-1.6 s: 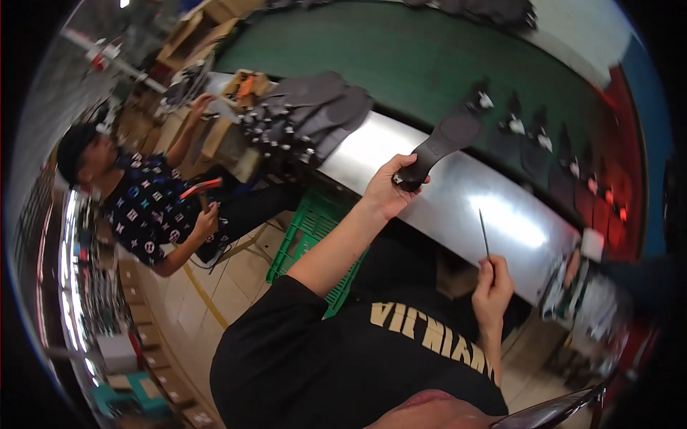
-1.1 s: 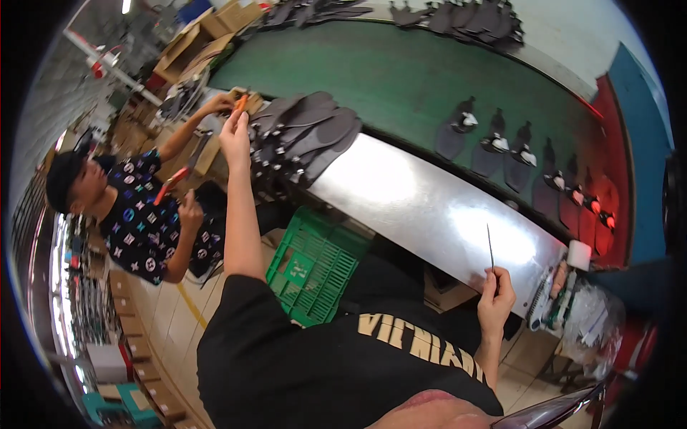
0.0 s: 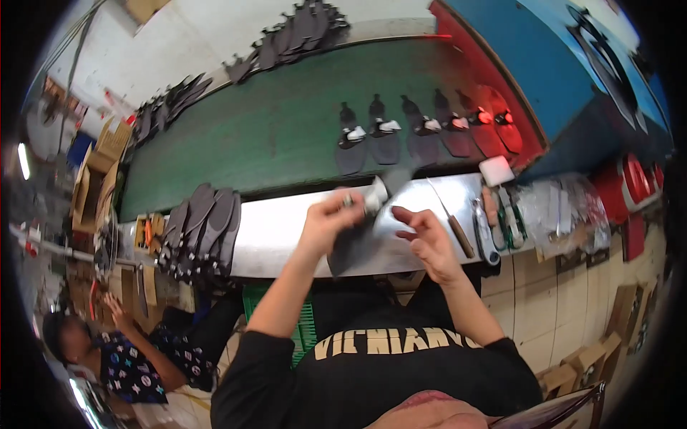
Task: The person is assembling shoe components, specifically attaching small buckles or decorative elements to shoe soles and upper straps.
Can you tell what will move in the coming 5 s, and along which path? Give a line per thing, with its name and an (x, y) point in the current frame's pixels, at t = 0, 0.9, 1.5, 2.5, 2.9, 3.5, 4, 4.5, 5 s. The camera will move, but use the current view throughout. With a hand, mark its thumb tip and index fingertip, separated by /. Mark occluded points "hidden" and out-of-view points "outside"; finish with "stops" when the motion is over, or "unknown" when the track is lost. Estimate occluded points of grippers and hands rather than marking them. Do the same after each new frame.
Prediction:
black heeled shoe sole: (365, 218) (383, 275) (383, 276) (395, 276) (388, 274) (387, 276) (390, 285) stops
left hand: (354, 210)/(355, 201) (360, 270)/(362, 249) (362, 276)/(366, 255) (363, 279)/(375, 259) (367, 279)/(377, 258) (369, 277)/(377, 258) (367, 275)/(380, 266) (375, 279)/(382, 277) (363, 281)/(369, 279)
right hand: (410, 245)/(412, 228) (398, 291)/(396, 259) (397, 291)/(392, 263) (397, 288)/(393, 267) (393, 288)/(391, 279) (388, 295)/(391, 283) (396, 284)/(399, 273) (392, 286)/(395, 277) (388, 281)/(393, 279)

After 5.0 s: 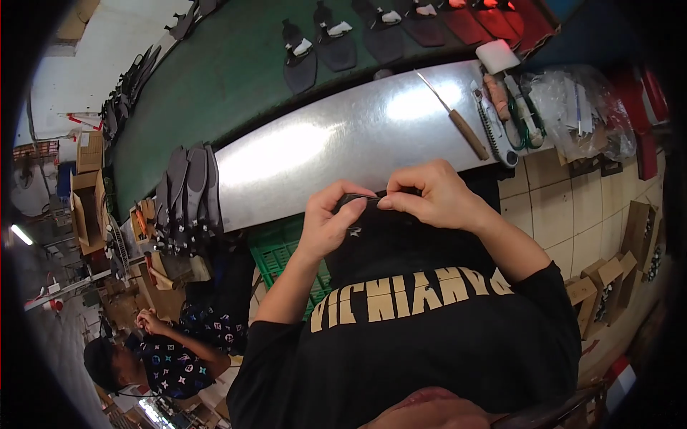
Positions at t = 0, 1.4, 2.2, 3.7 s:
black heeled shoe sole: (389, 209) (390, 161) (307, 122) (174, 190)
black heeled shoe sole: (299, 60) (299, 60) hidden (275, 56)
wooden-handled awl: (453, 114) (378, 208) (378, 189) (442, 96)
left hand: (361, 203)/(368, 198) (304, 180)/(351, 181) (303, 163)/(336, 166) (288, 60)/(274, 50)
right hand: (391, 199)/(397, 196) (381, 211)/(367, 187) (386, 198)/(379, 192) (452, 112)/(445, 88)

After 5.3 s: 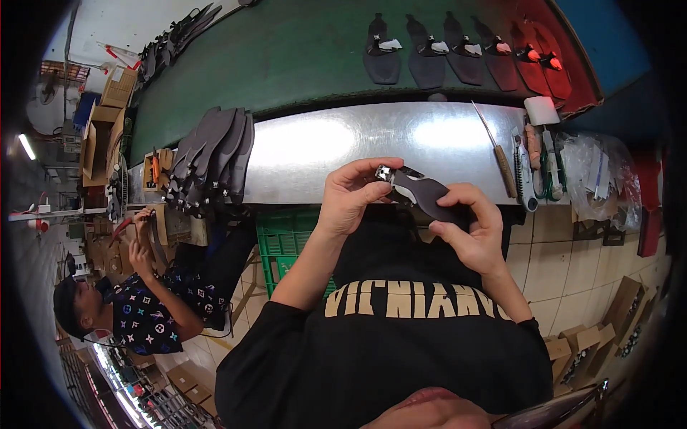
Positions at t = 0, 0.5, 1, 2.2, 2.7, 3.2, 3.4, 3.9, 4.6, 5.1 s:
black heeled shoe sole: (426, 196) (424, 203) (424, 206) (435, 211) (432, 207) (430, 207) (430, 205) (432, 214) (435, 220) (419, 193)
left hand: (388, 187)/(391, 162) (386, 195)/(391, 169) (389, 200)/(394, 173) (389, 211)/(404, 190) (394, 204)/(406, 179) (399, 200)/(409, 177) (396, 198)/(407, 177) (395, 186)/(409, 181) (406, 206)/(411, 206) (365, 186)/(370, 178)
right hand: (436, 223)/(444, 190) (431, 225)/(434, 188) (432, 224)/(434, 191) (425, 222)/(422, 196) (423, 220)/(422, 210) (418, 223)/(423, 211) (418, 221)/(423, 210) (426, 215)/(432, 203) (421, 218)/(430, 215) (454, 178)/(460, 161)

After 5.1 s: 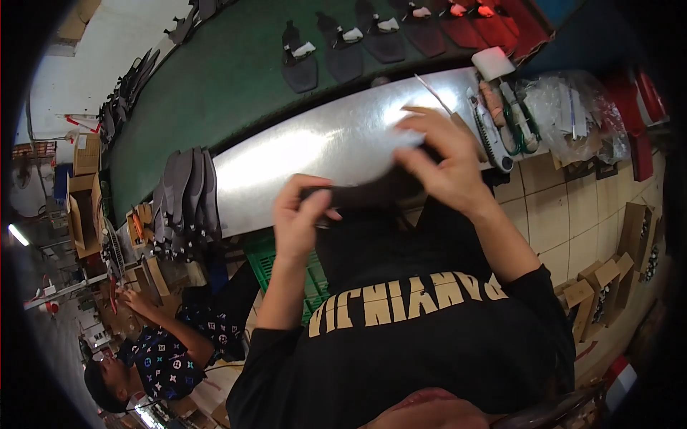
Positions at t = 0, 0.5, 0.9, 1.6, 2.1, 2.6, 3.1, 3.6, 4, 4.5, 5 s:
black heeled shoe sole: (367, 191) (355, 141) (370, 125) (374, 155) (341, 112) (293, 143) (158, 155) (170, 196) (171, 201) hidden hidden
wooden-handled awl: (452, 114) (427, 146) (375, 204) (380, 200) (361, 214) (366, 209) (441, 101) stops
small white notepad: (570, 114) (570, 114) (570, 114) (570, 114) (570, 114) (570, 114) (570, 114) (575, 96) (565, 97) (526, 112) (364, 148)
blue and white pen: (573, 112) (573, 112) (573, 112) (573, 112) (573, 112) (573, 112) (573, 112) (572, 93) (567, 94) (553, 109) (437, 119)
left hand: (319, 195)/(323, 185) (321, 180)/(335, 177) (335, 169)/(346, 171) (276, 196)/(337, 188) (276, 174)/(328, 173) (300, 166)/(341, 171) (171, 180)/(173, 175) (168, 208)/(160, 203) (155, 212)/(149, 218) (316, 189)/(310, 169) (375, 201)/(370, 162)
right hand: (407, 162)/(407, 142) (425, 162)/(412, 142) (382, 208)/(368, 174) (382, 207)/(364, 195) (378, 216)/(368, 209) (374, 213)/(373, 212) (446, 112)/(445, 104) (564, 90)/(572, 86) (569, 100)/(582, 94) (546, 112)/(549, 100) (429, 108)/(416, 92)

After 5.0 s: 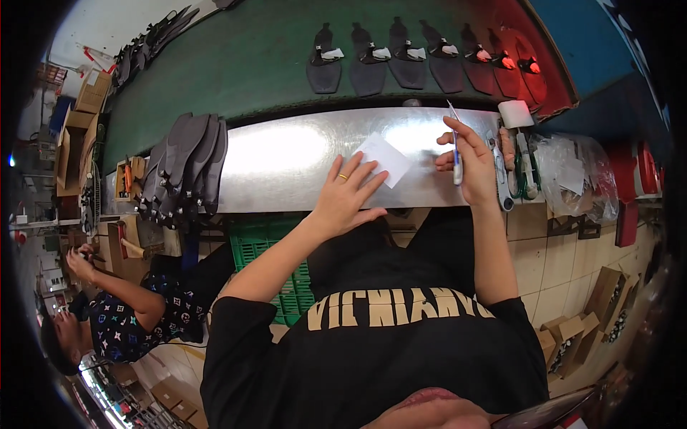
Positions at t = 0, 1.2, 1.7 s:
blue and white pen: (456, 152) (410, 151) (410, 151)
left hand: (380, 213)/(386, 175) (369, 215)/(374, 181) (368, 216)/(371, 184)
right hand: (453, 140)/(445, 123) (373, 160)/(384, 158) (374, 160)/(385, 159)

